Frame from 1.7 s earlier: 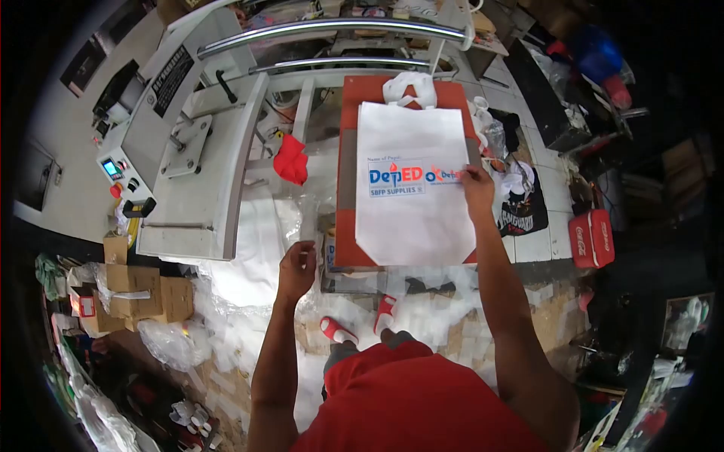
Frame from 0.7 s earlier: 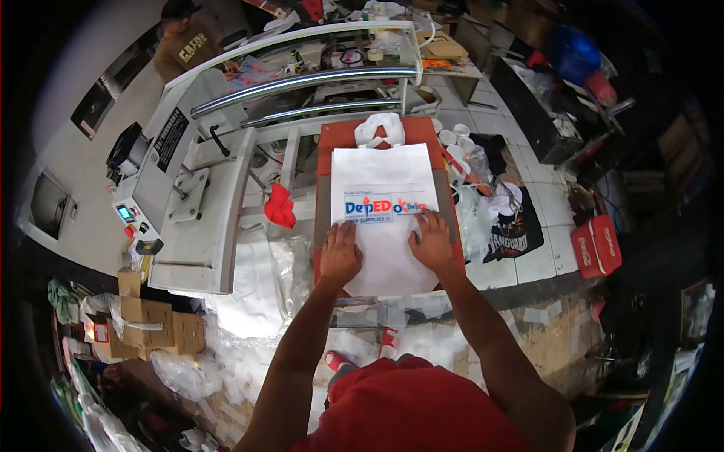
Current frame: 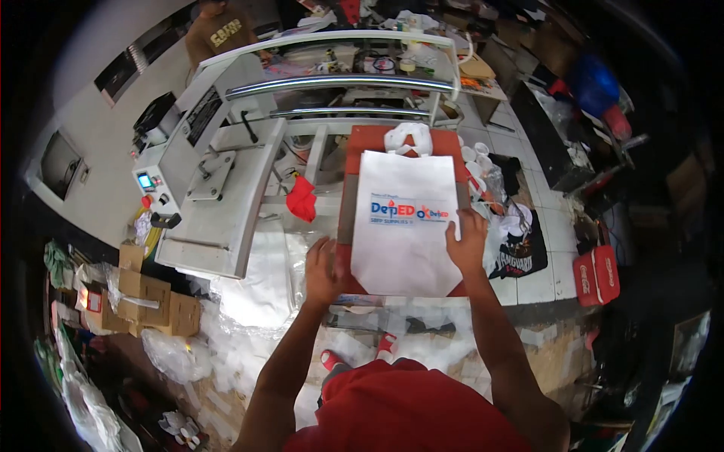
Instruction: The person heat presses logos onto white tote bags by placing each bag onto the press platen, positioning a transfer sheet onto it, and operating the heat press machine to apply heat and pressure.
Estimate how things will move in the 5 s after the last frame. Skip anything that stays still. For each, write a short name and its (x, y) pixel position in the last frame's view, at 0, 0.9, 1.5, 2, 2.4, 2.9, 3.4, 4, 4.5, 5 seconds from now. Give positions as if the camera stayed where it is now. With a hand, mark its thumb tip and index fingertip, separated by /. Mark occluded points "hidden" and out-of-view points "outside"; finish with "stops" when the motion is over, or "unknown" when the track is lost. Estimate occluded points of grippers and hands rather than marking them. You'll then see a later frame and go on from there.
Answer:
heat press head with control panel: (195, 179) (195, 179) (195, 179) (195, 179) (195, 179) (190, 186) (194, 185) (289, 176) (384, 189) (399, 180)
left hand: (337, 259)/(333, 239) (284, 421)/(288, 421) (240, 370)/(244, 369) (196, 279)/(205, 267) (190, 394)/(192, 378) (271, 400)/(269, 399) (269, 409)/(267, 406) (257, 377)/(258, 377) (250, 344)/(252, 344) (191, 259)/(191, 256)
right hand: (453, 222)/(460, 209) (170, 238)/(163, 220) (172, 237)/(160, 222) (167, 236)/(155, 224) (169, 237)/(157, 224) (168, 237)/(157, 224) (175, 239)/(170, 229) (252, 246)/(265, 232) (337, 236)/(355, 233) (381, 231)/(392, 227)

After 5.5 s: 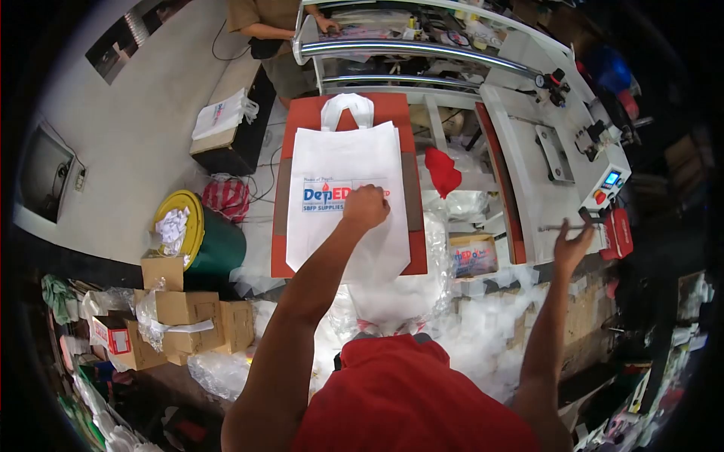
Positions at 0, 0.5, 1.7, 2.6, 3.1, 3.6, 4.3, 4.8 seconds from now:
clear logo transfer sheet: (343, 195) (236, 282) hidden hidden hidden hidden hidden hidden
white tote bag: (387, 296) (387, 296) (430, 306) (347, 203) stops
clear logo transfer sheet: (473, 259) (473, 259) (473, 259) (473, 259) (473, 259) (470, 257) (452, 282) (339, 195)
left hand: (383, 199)/(377, 195) (239, 305)/(240, 314) (332, 279)/(314, 239) (293, 226)/(291, 206) (263, 306)/(256, 306) (351, 361)/(347, 359) (420, 263)/(422, 248) (305, 191)/(296, 183)
right hand: (567, 217)/(585, 212) (420, 265)/(438, 253) (562, 273)/(556, 257) (393, 219)/(393, 207) (483, 268)/(484, 266) (463, 257)/(462, 240) (454, 268)/(447, 255) (371, 216)/(376, 197)

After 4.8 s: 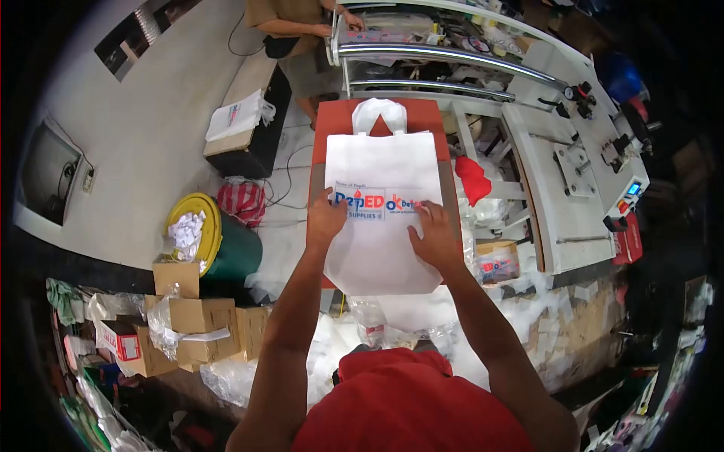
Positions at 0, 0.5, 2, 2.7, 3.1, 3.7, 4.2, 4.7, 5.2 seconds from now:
heat press head with control panel: (588, 179) (588, 179) (588, 179) (588, 179) (588, 179) (588, 179) (588, 179) (574, 170) (492, 166)
left hand: (342, 199)/(332, 190) (345, 227)/(342, 213) unknown
right hand: (414, 226)/(419, 206) (412, 227)/(421, 206) (413, 225)/(425, 204) (436, 217)/(448, 197) (599, 247)/(606, 244) (614, 224)/(620, 224) (610, 219)/(614, 226) (586, 219)/(594, 226) (517, 237)/(520, 229)

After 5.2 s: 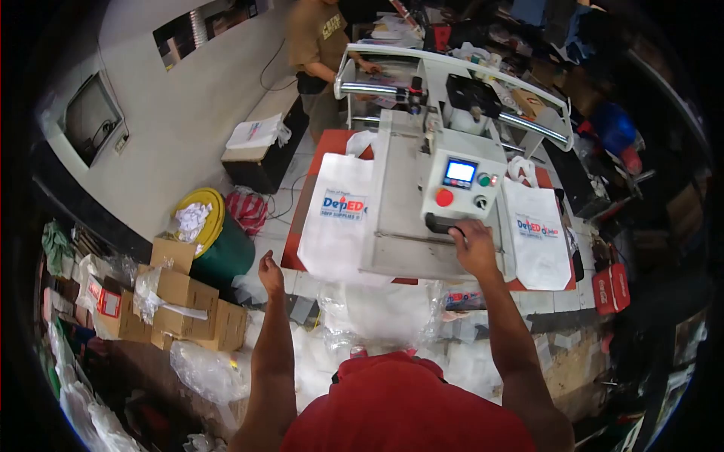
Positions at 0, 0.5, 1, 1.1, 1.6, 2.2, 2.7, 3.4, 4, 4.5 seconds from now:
heat press head with control panel: (450, 186) (371, 178) (347, 173) stops
white tote bag: (382, 311) (382, 311) (382, 311) (382, 311) (382, 311) (382, 311) (382, 311) (403, 301) (625, 189) (532, 235)
left hand: (267, 254)/(270, 248) (293, 344)/(293, 343) (364, 385)/(360, 387) (379, 389)/(376, 389) (391, 385)/(388, 385) (394, 212)/(377, 209) (399, 318)/(397, 320) (385, 381)/(370, 379) (641, 199)/(649, 188) (521, 250)/(520, 237)
right hand: (453, 230)/(458, 225) (386, 235)/(378, 216) (549, 232)/(548, 228) (559, 225)/(558, 221) (549, 228)/(550, 226) (555, 300)/(555, 301) (466, 310)/(468, 305) (445, 302)/(449, 293) (666, 220)/(674, 214) (569, 255)/(571, 247)

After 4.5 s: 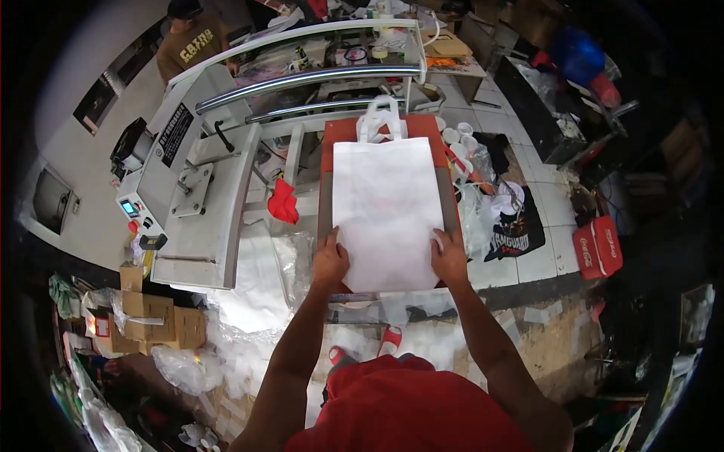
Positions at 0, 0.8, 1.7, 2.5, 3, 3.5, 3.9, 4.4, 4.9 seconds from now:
clear logo transfer sheet: (334, 287) (334, 287) (334, 287) (382, 212) (386, 207) stops
left hand: (338, 243)/(337, 225) (302, 349)/(301, 341) (302, 347)/(293, 331) (347, 198)/(340, 188) (352, 228)/(349, 212) (355, 231)/(352, 213) (355, 232)/(351, 213) (341, 231)/(337, 214) (295, 396)/(293, 396)
right hand: (435, 239)/(438, 227) (392, 303)/(393, 299) (345, 307)/(341, 306) (444, 206)/(454, 195) (417, 225)/(424, 209) (417, 224)/(424, 209) (417, 224)/(425, 209) (424, 217)/(433, 201) (322, 233)/(311, 225)

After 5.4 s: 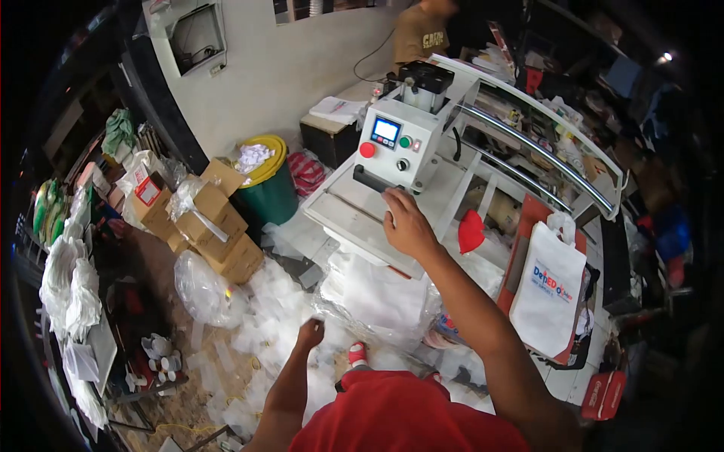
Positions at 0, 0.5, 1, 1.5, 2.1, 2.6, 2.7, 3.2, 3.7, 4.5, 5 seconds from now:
heat press head with control panel: (398, 164) (398, 164) (398, 164) (401, 163) (486, 207) (556, 261) (565, 265) (573, 261) stops
left hand: (320, 319)/(320, 320) (204, 393)/(229, 394) (255, 424)/(276, 390) (362, 350)/(357, 337) (311, 368)/(305, 371) (346, 313)/(342, 315) (351, 316)/(347, 315) (393, 232)/(394, 225) (406, 206)/(403, 200) (414, 215)/(413, 207) (380, 179)/(375, 180)
right hand: (390, 210)/(387, 193) (381, 202)/(384, 180) (380, 198)/(384, 178) (386, 196)/(387, 183) (468, 238)/(484, 239) (539, 276)/(546, 280) (549, 283)/(554, 287) (569, 296)/(574, 296) stops

